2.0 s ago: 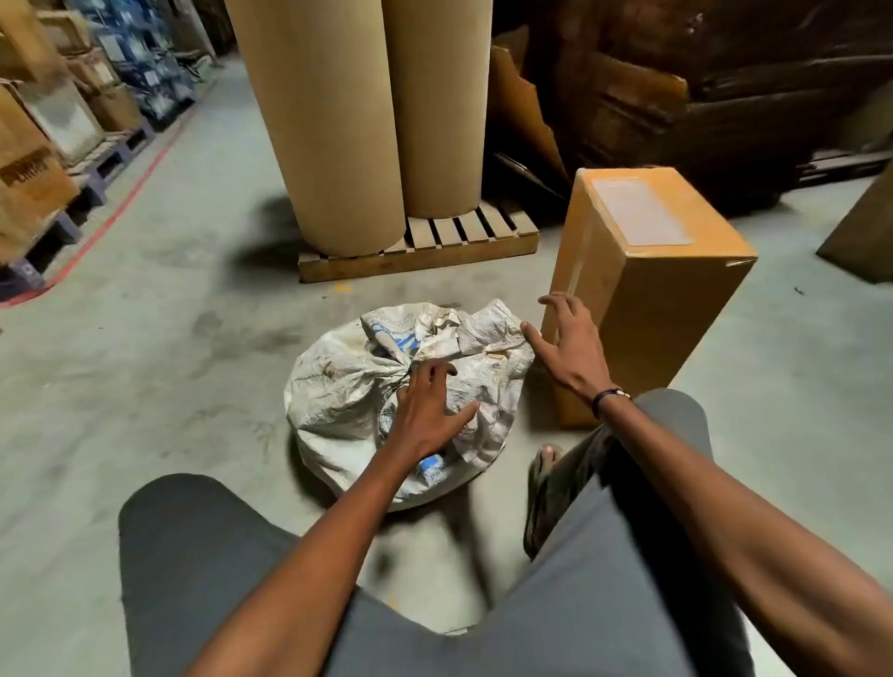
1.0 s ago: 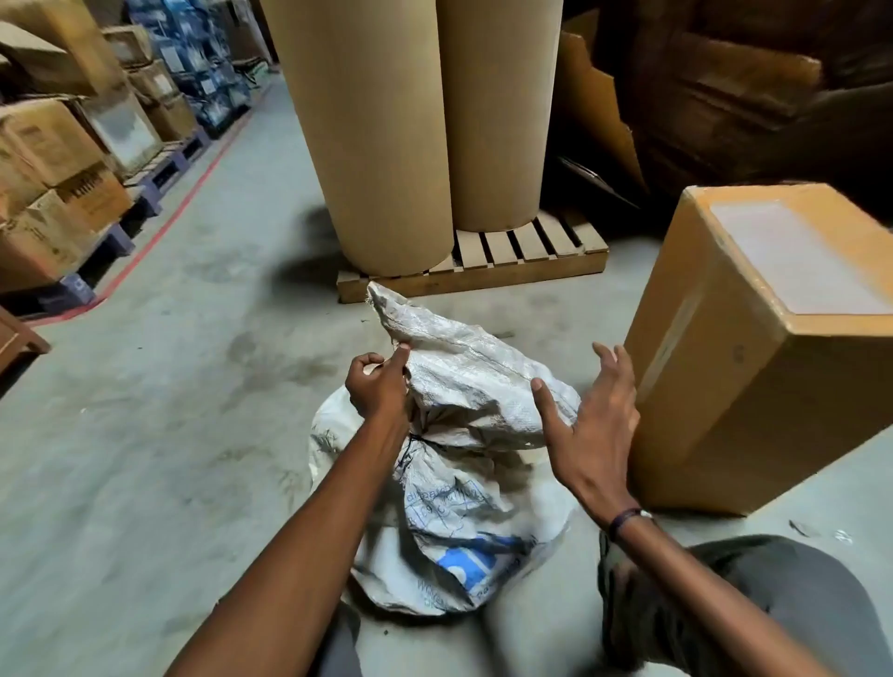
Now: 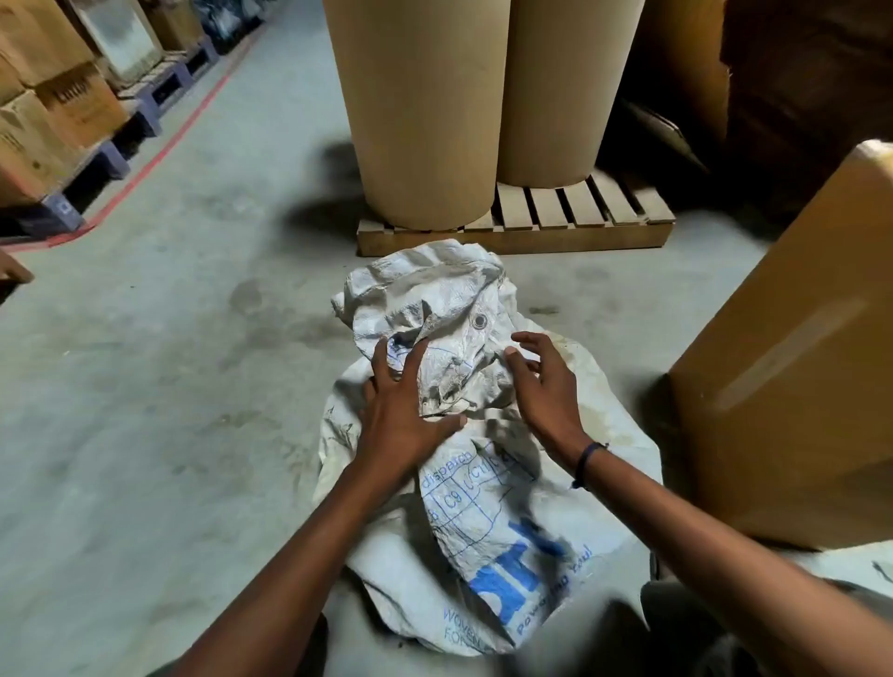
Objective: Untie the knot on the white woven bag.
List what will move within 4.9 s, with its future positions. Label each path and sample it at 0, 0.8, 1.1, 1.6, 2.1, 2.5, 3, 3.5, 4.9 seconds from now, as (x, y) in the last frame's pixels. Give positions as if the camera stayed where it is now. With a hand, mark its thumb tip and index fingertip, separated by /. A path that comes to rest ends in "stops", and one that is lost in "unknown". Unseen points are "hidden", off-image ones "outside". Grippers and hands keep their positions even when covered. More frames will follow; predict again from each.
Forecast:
white woven bag with blue print: (474, 461) (474, 462) (479, 457) (491, 451) (504, 465) (522, 469) stops
thin dark rope: (463, 435) (463, 435) (473, 410) (491, 395) (519, 417) (534, 418) (527, 420) (521, 430) (531, 416)
left hand: (467, 423)/(426, 339) (429, 398)/(440, 370) (464, 401)/(440, 399) (481, 381)/(465, 382) (498, 417)/(488, 396) (537, 437)/(523, 432) (526, 445)/(516, 437) (520, 445)/(511, 451) (528, 427)/(532, 416)
right hand: (510, 348)/(511, 337) (488, 365)/(488, 363) (498, 355)/(524, 359) (526, 373)/(555, 378) (541, 410)/(522, 387) (549, 416)/(556, 402) (543, 412)/(546, 399) (542, 411)/(534, 400) (544, 404)/(550, 393)

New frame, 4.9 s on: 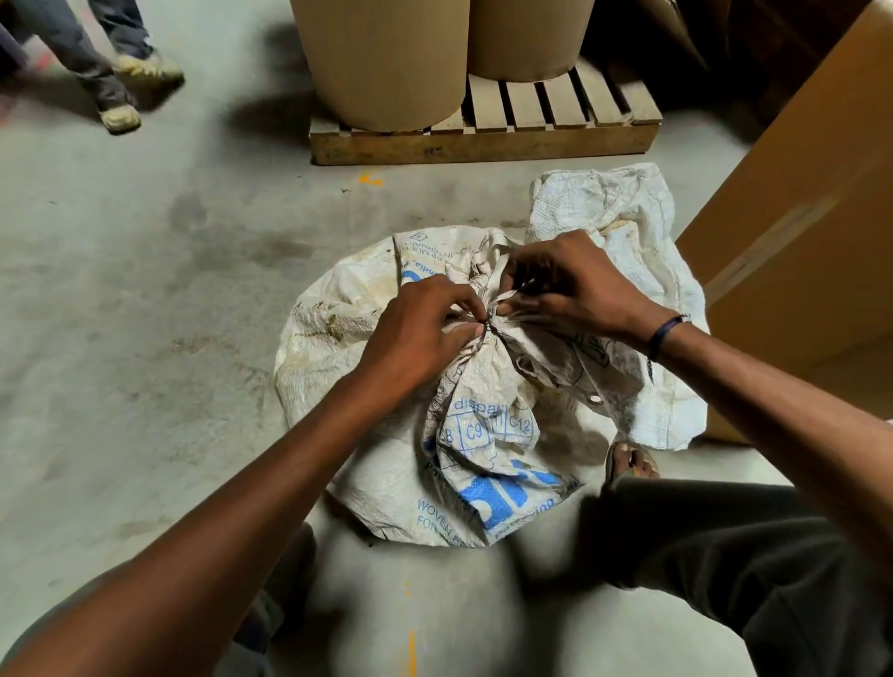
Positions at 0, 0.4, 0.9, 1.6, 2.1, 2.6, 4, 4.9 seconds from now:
white woven bag with blue print: (472, 370) (470, 367) (462, 377) (462, 369) (453, 358) (451, 356) (457, 357) (474, 371)
thin dark rope: (488, 320) (481, 314) (460, 321) (468, 294) (436, 299) (429, 296) (456, 293) (506, 318)
left hand: (482, 329)/(486, 317) (473, 323)/(461, 325) (497, 345)/(433, 336) (491, 321)/(476, 318) (439, 282)/(424, 305) (420, 280)/(424, 295) (444, 301)/(448, 294) (487, 330)/(483, 328)
right hand: (499, 302)/(507, 292) (491, 293)/(502, 284) (470, 305)/(484, 288) (486, 285)/(488, 278) (487, 327)/(476, 322) (451, 301)/(458, 289) (463, 287)/(470, 290) (514, 317)/(510, 316)

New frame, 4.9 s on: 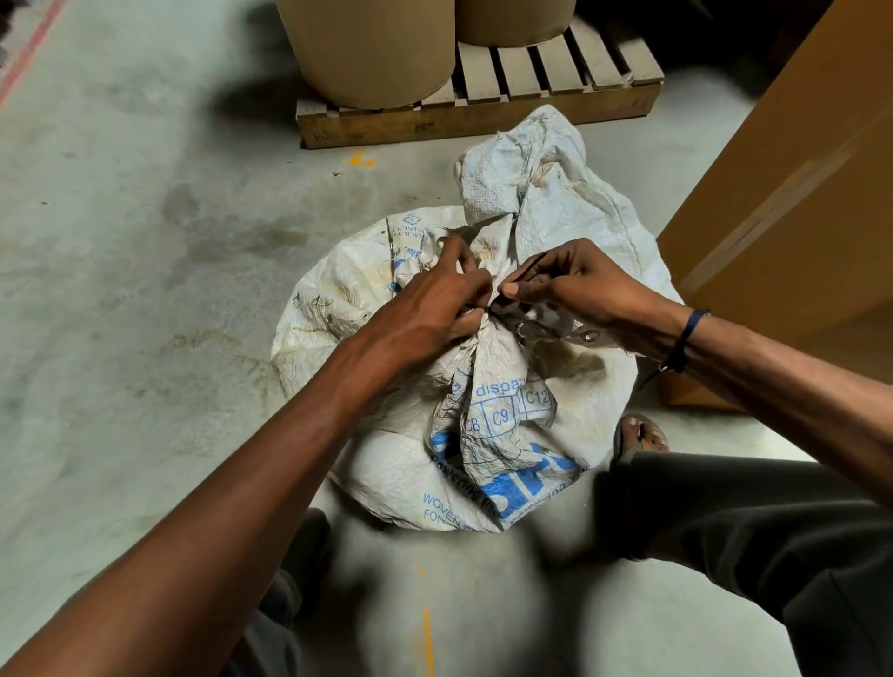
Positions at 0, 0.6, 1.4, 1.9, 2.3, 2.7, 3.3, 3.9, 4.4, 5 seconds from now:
white woven bag with blue print: (472, 352) (468, 348) (461, 344) (456, 341) (455, 340) (460, 342) (463, 341) (455, 356) stops
thin dark rope: (502, 296) (480, 308) (462, 285) (452, 282) (450, 285) (462, 294) (419, 274) (502, 271) (511, 348) (596, 405)
left hand: (483, 309)/(479, 307) (463, 314)/(463, 306) (459, 290)/(459, 282) (438, 289)/(438, 276) (441, 283)/(437, 284) (451, 290)/(450, 286) (411, 268)/(411, 275) (419, 288)/(392, 255) (490, 400)/(480, 357) (499, 431)/(504, 431)
right hand: (510, 294)/(507, 293) (512, 312)/(505, 303) (476, 281)/(487, 290) (469, 276)/(478, 283) (463, 283)/(469, 285) (475, 281)/(478, 285) (481, 280)/(486, 284) (516, 237)/(516, 236) (592, 317)/(586, 302) (781, 392)/(761, 383)

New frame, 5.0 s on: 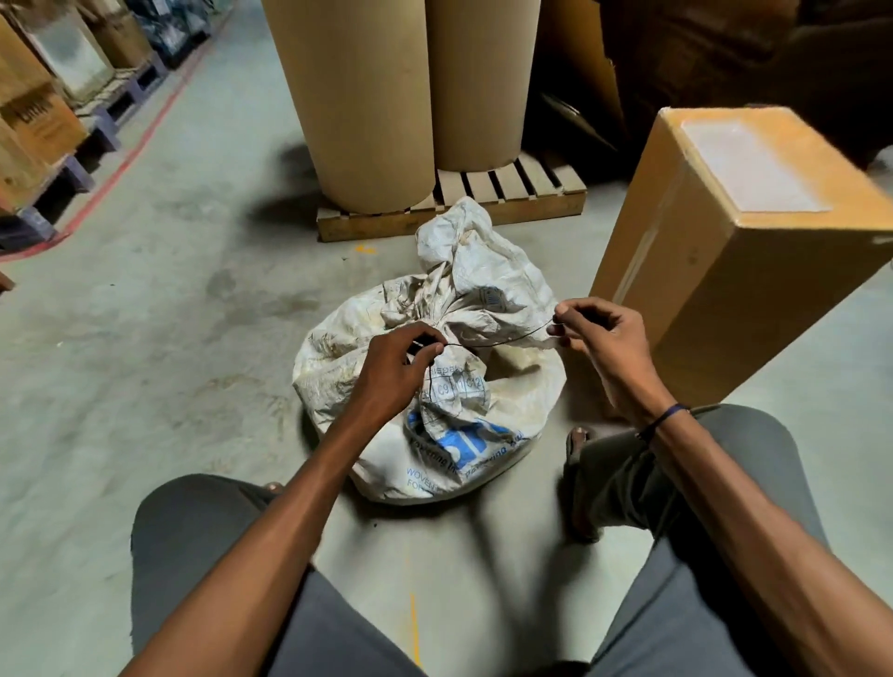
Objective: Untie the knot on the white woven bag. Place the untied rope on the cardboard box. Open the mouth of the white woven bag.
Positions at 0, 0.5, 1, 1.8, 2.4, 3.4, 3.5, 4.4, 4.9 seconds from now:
white woven bag with blue print: (435, 374) (435, 374) (435, 374) (435, 374) (435, 374) (433, 377) (430, 371) (422, 387) (432, 383)
thin dark rope: (495, 342) (668, 232) (760, 182) (742, 166) stops
left hand: (440, 347)/(443, 349) (614, 193)/(617, 197) (754, 121)/(750, 119) (686, 120)/(689, 130) (409, 351)/(414, 343) (422, 311)/(407, 281) (427, 300)/(420, 259) (362, 263)/(333, 288) (339, 346)/(301, 340)
right hand: (563, 312)/(558, 312) (754, 231)/(751, 219) (844, 181)/(848, 177) (825, 194)/(825, 192) (586, 295)/(577, 283) (475, 287)/(473, 282) (457, 285)/(455, 281) (433, 312)/(430, 306) (524, 300)/(566, 307)

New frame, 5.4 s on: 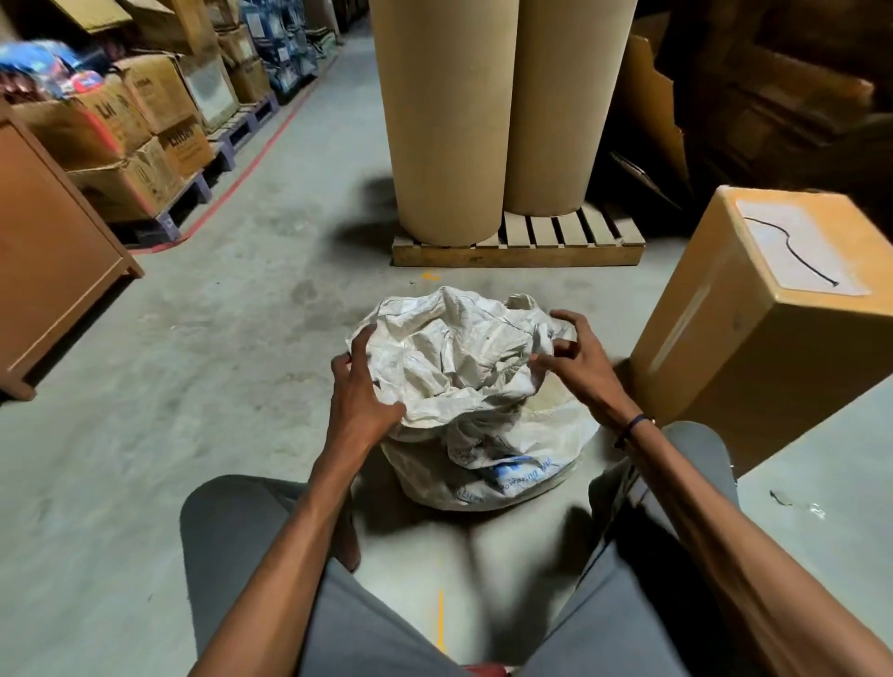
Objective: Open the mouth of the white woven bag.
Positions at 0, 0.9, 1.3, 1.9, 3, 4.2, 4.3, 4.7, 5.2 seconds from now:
white woven bag with blue print: (472, 398) (466, 400) (467, 390) (455, 390) (460, 398) (460, 376) (461, 392) (463, 429) (447, 376)
left hand: (402, 407)/(377, 328) (390, 421)/(345, 350) (353, 400)/(336, 318) (390, 390)/(381, 344) (439, 400)/(434, 371) (371, 411)/(325, 388) (376, 415)/(337, 397) (446, 415)/(429, 366) (452, 352)/(423, 287)
right hand: (534, 363)/(549, 318) (530, 377)/(536, 331) (535, 321)/(517, 318) (502, 321)/(473, 285) (505, 290)/(493, 273) (597, 356)/(580, 352) (594, 357)/(576, 352) (493, 437)/(488, 425) (526, 437)/(543, 434)

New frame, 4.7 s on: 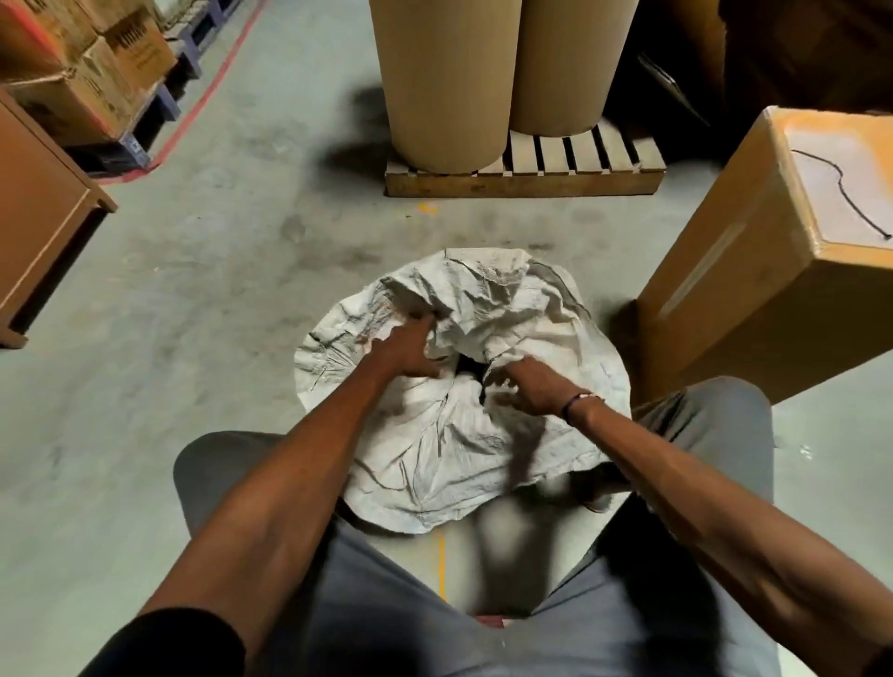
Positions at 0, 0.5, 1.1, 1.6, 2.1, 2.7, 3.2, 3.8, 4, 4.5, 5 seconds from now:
white woven bag with blue print: (463, 384) (448, 321) (458, 357) (474, 356) (479, 370) (484, 358) (482, 348) stops
left hand: (446, 379)/(427, 324) (452, 311)/(419, 235) (430, 355)/(402, 303) (420, 327)/(396, 330) (355, 279)/(373, 303) (434, 379)/(369, 355) (414, 324)/(395, 333) (396, 306)/(360, 282) (441, 330)/(411, 273) (438, 283)/(430, 288) (445, 272)/(435, 282)
right hand: (494, 402)/(490, 388) (528, 402)/(546, 397) (492, 352)/(511, 325) (505, 303)/(529, 314) (580, 270)/(576, 295) (535, 301)/(552, 264) (528, 302)/(538, 313) (582, 257)/(579, 266) (576, 278)/(567, 270) (563, 295)/(582, 287) (560, 311)/(567, 305)

